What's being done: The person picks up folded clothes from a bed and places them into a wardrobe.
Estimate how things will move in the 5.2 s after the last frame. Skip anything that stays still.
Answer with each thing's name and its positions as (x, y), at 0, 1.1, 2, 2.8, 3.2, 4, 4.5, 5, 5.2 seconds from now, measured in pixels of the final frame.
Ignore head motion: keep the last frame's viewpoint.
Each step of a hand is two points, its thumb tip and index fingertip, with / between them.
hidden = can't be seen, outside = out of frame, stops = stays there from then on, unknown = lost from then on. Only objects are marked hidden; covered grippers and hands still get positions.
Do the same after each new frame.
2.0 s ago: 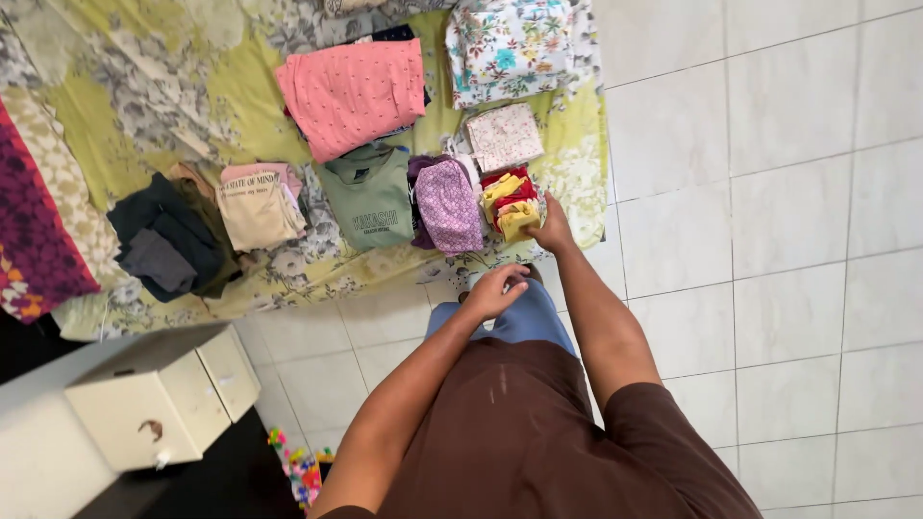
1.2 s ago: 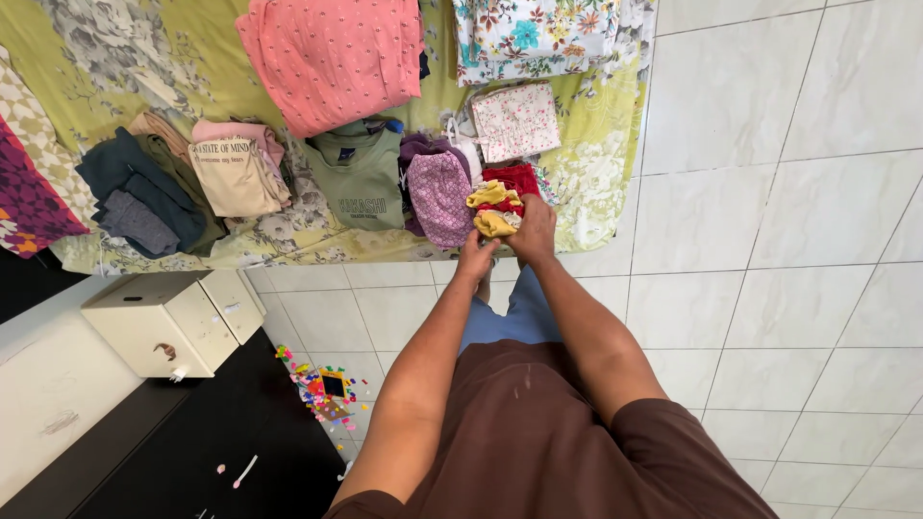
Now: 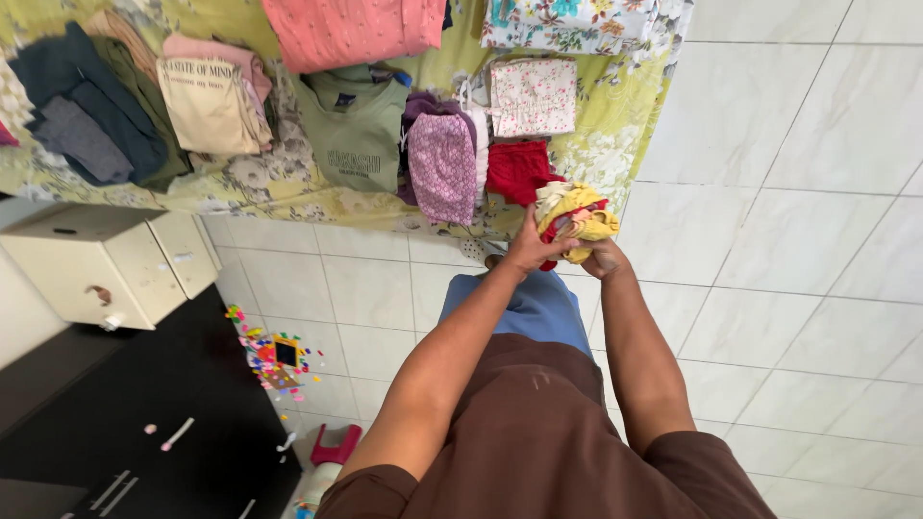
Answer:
yellow and red clothes bundle: (575, 221) (404, 412) outside outside outside outside outside hidden hidden
left hand: (577, 242)/(551, 199) (419, 426)/(386, 375) outside outside outside outside outside outside outside
right hand: (574, 240)/(566, 216) (435, 411)/(412, 344) outside outside outside outside outside outside outside

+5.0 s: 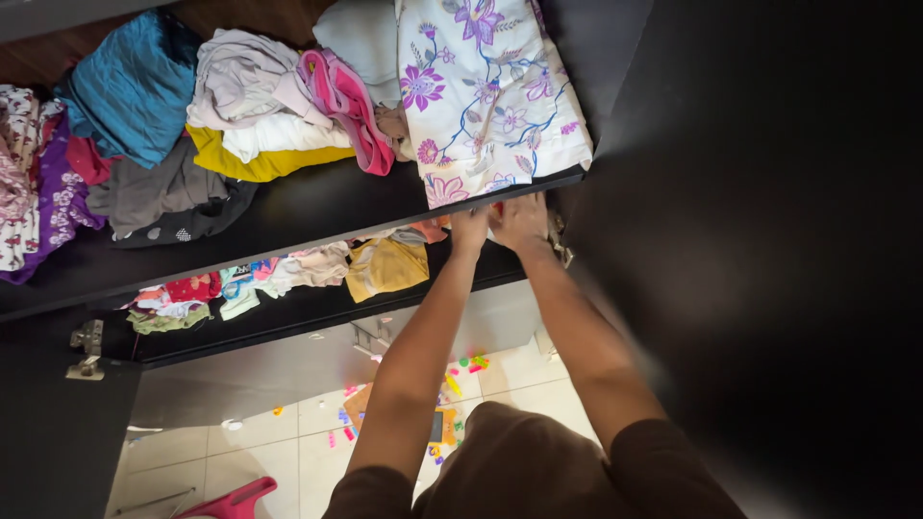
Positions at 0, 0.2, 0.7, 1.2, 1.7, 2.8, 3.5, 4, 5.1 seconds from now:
left hand: (484, 196)/(479, 186) (483, 223)/(475, 204) (448, 273)/(448, 255) (469, 286)/(470, 270) (525, 405)/(534, 393) outside outside outside outside
right hand: (491, 213)/(503, 181) (489, 198)/(502, 172) (484, 189)/(502, 178) (490, 231)/(505, 199) (550, 456)/(548, 437) outside outside outside outside

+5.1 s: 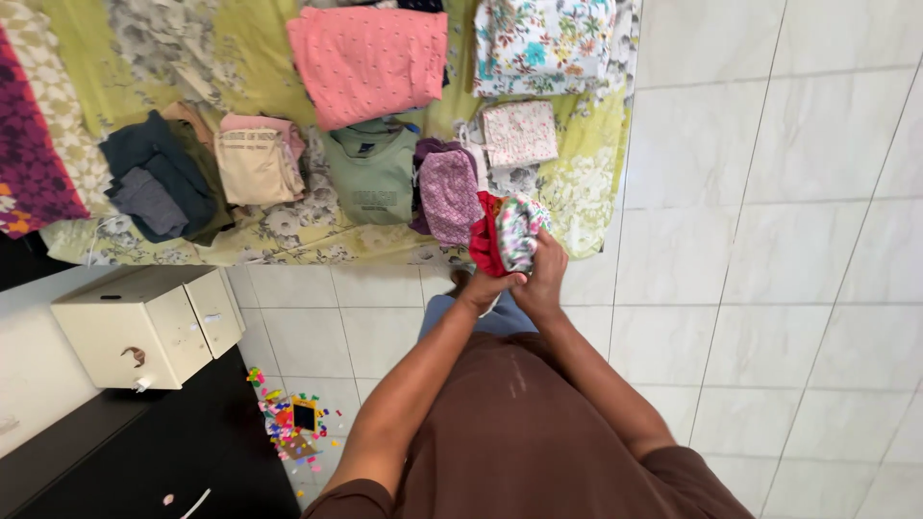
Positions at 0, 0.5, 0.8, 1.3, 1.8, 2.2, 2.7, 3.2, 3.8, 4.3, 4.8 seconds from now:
red and floral folded clothes stack: (508, 235) (401, 338) (375, 476) (370, 511) outside outside outside outside outside outside outside
left hand: (524, 280)/(517, 239) (371, 394)/(380, 340) outside/(335, 504) outside outside outside outside outside outside outside outside
right hand: (512, 262)/(530, 236) (408, 404)/(382, 403) outside outside outside outside outside outside outside outside outside

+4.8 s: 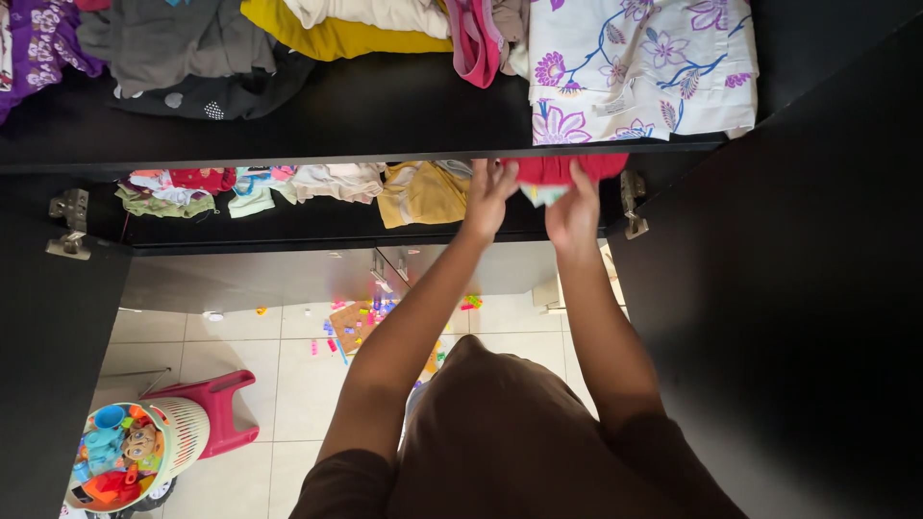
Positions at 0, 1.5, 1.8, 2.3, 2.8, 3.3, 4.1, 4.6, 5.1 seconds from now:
left hand: (512, 167)/(495, 141) (473, 175)/(474, 158) (456, 229)/(459, 209) (509, 449)/(521, 442) outside outside outside outside outside
right hand: (576, 163)/(581, 138) (517, 92)/(527, 72) (498, 166)/(511, 143) (555, 507)/(555, 501) outside outside outside outside outside

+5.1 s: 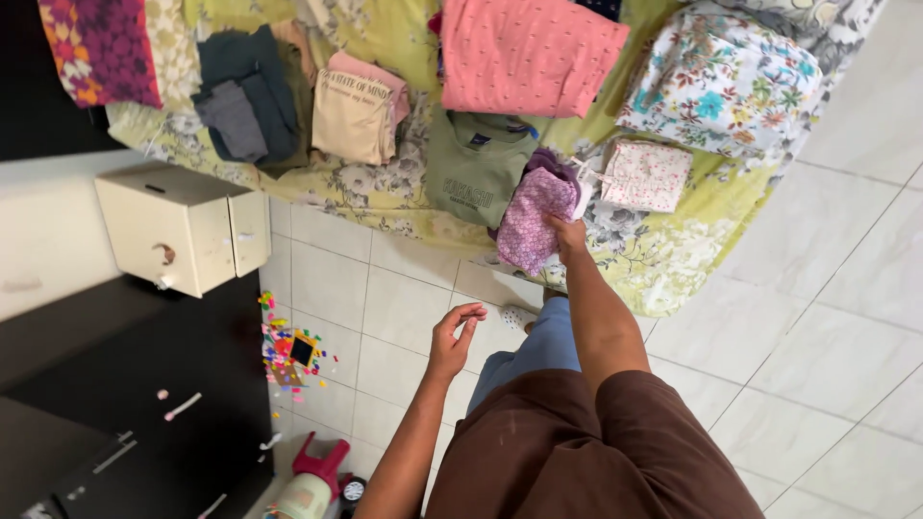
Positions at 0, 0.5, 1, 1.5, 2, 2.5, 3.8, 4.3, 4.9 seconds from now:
purple patterned folded clothes stack: (539, 212) (505, 306) (404, 495) outside outside outside hidden hidden hidden
left hand: (475, 318)/(479, 305) (465, 396)/(453, 372) (402, 512)/(392, 479) outside outside outside outside outside outside
right hand: (544, 217)/(551, 205) (514, 313)/(513, 291) (406, 493)/(392, 466) (291, 517)/(277, 505) outside outside outside outside outside

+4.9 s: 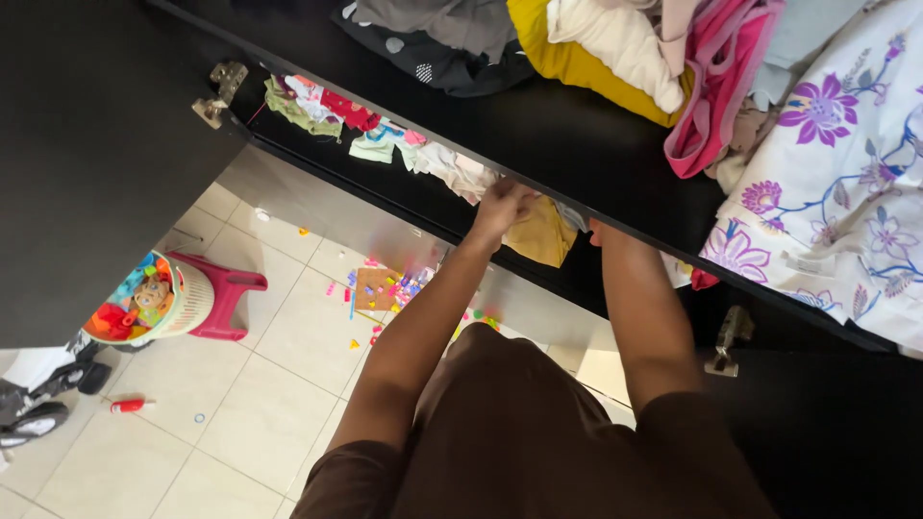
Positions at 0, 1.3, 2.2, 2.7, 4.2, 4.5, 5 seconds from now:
left hand: (522, 182)/(530, 184) outside outside outside outside outside outside
right hand: (562, 172)/(568, 147) outside outside outside outside outside outside

